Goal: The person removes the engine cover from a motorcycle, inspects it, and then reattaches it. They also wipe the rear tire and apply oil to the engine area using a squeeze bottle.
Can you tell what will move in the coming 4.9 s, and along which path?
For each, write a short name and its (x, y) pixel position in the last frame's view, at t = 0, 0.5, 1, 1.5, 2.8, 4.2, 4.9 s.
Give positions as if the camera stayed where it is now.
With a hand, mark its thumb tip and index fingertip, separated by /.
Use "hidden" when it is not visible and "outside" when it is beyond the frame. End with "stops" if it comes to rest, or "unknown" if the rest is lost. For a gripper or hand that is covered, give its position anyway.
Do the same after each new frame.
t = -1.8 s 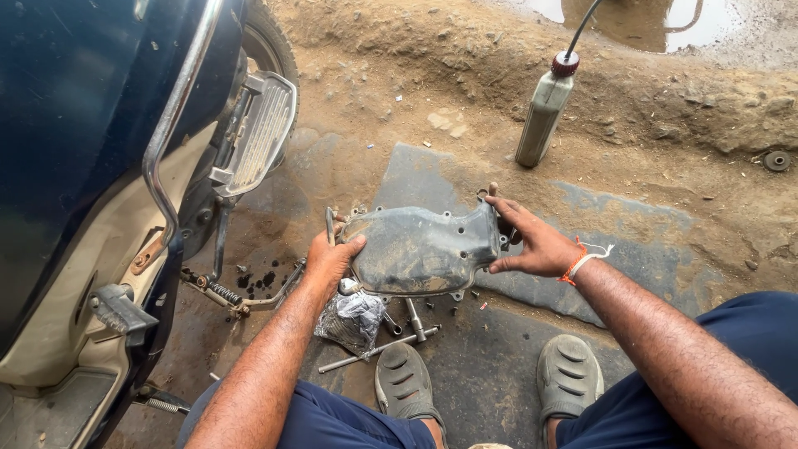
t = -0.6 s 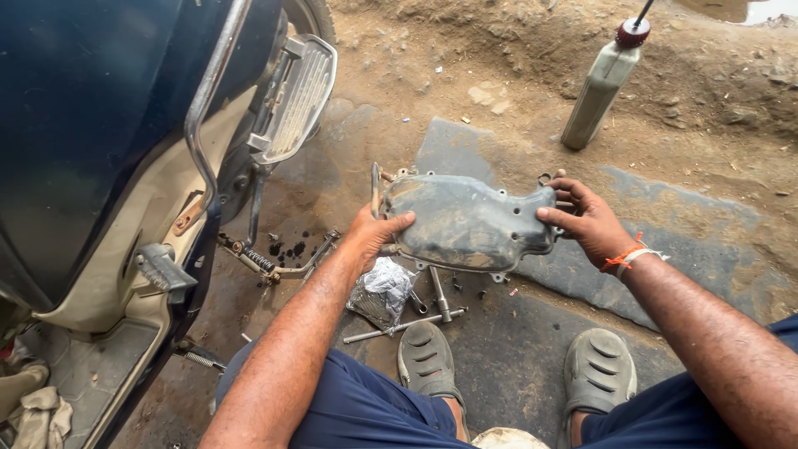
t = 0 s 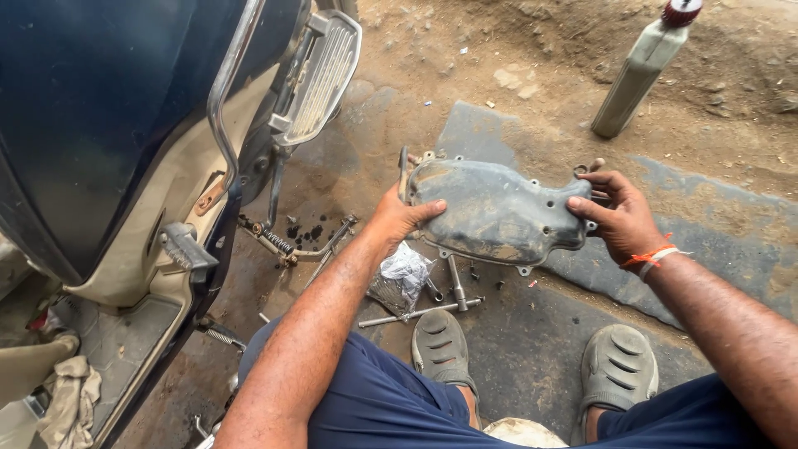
grey plastic engine cover housing: (494, 212) (496, 219) (499, 203) (490, 190) (471, 194) (462, 198) (456, 198)
left hand: (441, 204)/(421, 174) (428, 201)/(425, 199) (434, 224)/(420, 189) (446, 223)/(427, 189) (430, 238)/(427, 187) (404, 243)/(401, 204) (405, 241)/(401, 202)
right hand: (575, 203)/(580, 180) (569, 200)/(575, 193) (560, 223)/(590, 162) (557, 213)/(586, 157) (525, 261)/(523, 255) (485, 272)/(483, 265) (481, 276)/(486, 269)

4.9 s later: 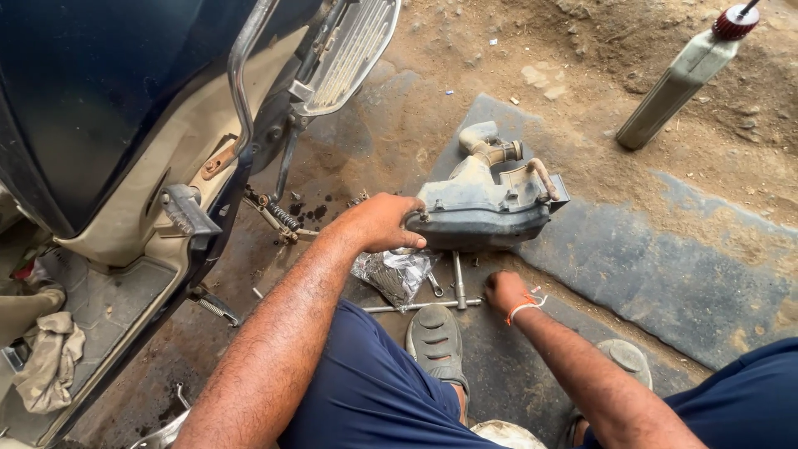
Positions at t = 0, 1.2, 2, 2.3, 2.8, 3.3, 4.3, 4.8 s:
right hand: (483, 288)/(488, 282) (506, 211)/(510, 207) stops

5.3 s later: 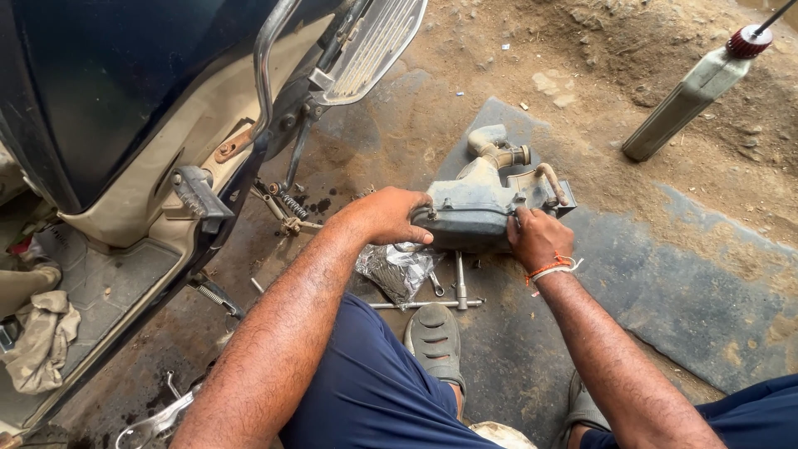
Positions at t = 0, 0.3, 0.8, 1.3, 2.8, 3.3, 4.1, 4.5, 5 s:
grey plastic engine cover housing: (486, 207) (486, 207) (485, 208) (488, 215) (556, 205) stops
left hand: (429, 243)/(429, 201) (429, 244)/(428, 202) (428, 245)/(427, 204) (418, 235)/(435, 193) (499, 244)/(487, 214) (493, 241)/(536, 208) (502, 232)/(533, 210) (506, 231)/(527, 211) (504, 232)/(536, 209)
right hand: (510, 217)/(521, 217) (510, 218)/(521, 218) (511, 216)/(521, 223) (516, 223)/(524, 226) (511, 266)/(507, 260) (503, 269)/(505, 261) stops

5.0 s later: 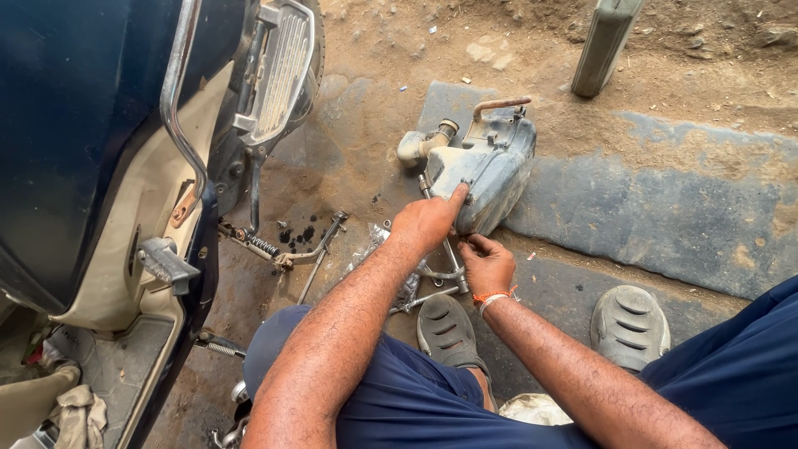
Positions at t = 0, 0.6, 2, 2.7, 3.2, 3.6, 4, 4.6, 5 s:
grey plastic engine cover housing: (481, 176) (481, 177) (481, 180) (478, 179) (481, 178) (480, 181) (466, 198) (476, 193) (454, 181)
left hand: (446, 214)/(465, 182) (443, 213)/(465, 183) (445, 216)/(463, 185) (451, 209)/(458, 189) (448, 213)/(458, 187) (472, 236)/(434, 180) (465, 254)/(434, 196) (463, 254)/(443, 197) (414, 207)/(398, 171)
right hand: (462, 244)/(466, 238) (461, 243)/(467, 240) (461, 247)/(466, 243) (460, 247)/(465, 244) (458, 247)/(462, 245) (465, 256)/(466, 249) (494, 248)/(489, 247) (506, 253)/(505, 251) (500, 228)/(497, 222)

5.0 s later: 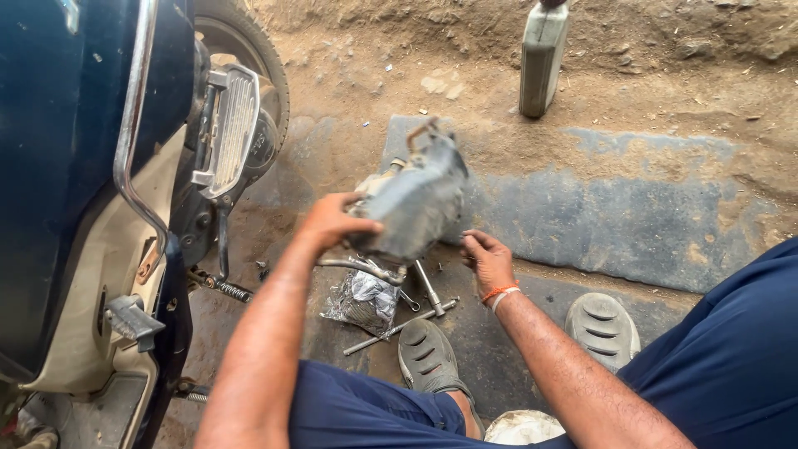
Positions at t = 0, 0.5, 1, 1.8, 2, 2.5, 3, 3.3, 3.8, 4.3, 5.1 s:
grey plastic engine cover housing: (415, 200) (393, 192) (381, 193) (382, 191) (379, 186) (381, 187) (381, 189) (382, 186) (391, 188) (397, 188) (388, 177)
left hand: (376, 229)/(361, 194) (331, 212)/(332, 207) (332, 207)/(331, 200) (333, 206)/(328, 188) (331, 201)/(325, 183) (332, 200)/(323, 181) (334, 200)/(321, 177) (333, 198)/(323, 178) (337, 203)/(327, 177) (348, 203)/(333, 172) (341, 191)/(328, 172)
right hand: (467, 240)/(465, 234) (428, 236)/(424, 229) (412, 245)/(408, 239) (399, 257)/(406, 241) (405, 247)/(403, 236) (406, 246)/(406, 236) (403, 249)/(412, 237) (405, 242)/(409, 236) (407, 246)/(418, 247) (412, 254)/(429, 254) (414, 238)/(430, 235)

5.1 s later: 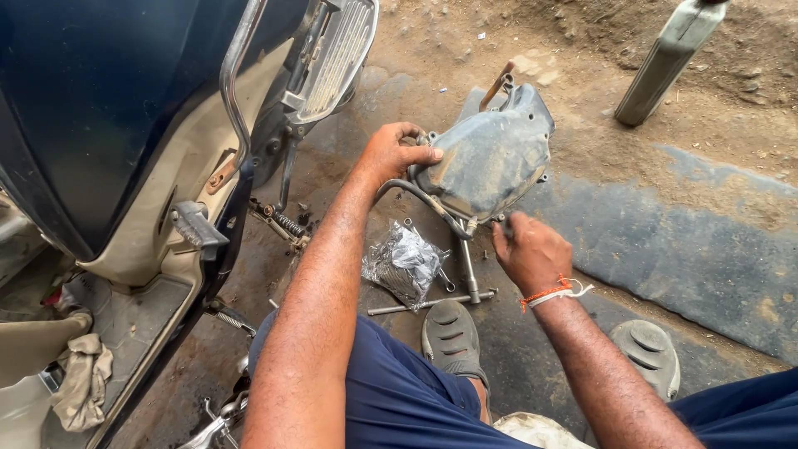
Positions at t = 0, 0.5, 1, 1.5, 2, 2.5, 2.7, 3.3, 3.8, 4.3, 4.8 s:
grey plastic engine cover housing: (487, 156) (487, 155) (487, 159) (488, 157) (484, 151) (485, 158) (483, 158) (488, 164) (494, 197) (474, 179) (466, 175)
left hand: (439, 157)/(422, 135) (440, 155)/(422, 133) (441, 157)/(424, 136) (438, 155)/(421, 134) (433, 151)/(419, 134) (435, 154)/(418, 132) (433, 155)/(420, 134) (434, 163)/(418, 139) (448, 186)/(434, 151) (427, 226)/(443, 164) (427, 213)/(418, 159)
right hand: (498, 225)/(514, 226) (493, 223)/(499, 225) (497, 221)/(496, 212) (496, 221)/(500, 216) (496, 221)/(499, 216) (503, 212)/(494, 215) (491, 232)/(496, 217) (499, 217)/(489, 220) (494, 287)/(484, 262) (493, 273)/(487, 268) (508, 240)/(509, 234)

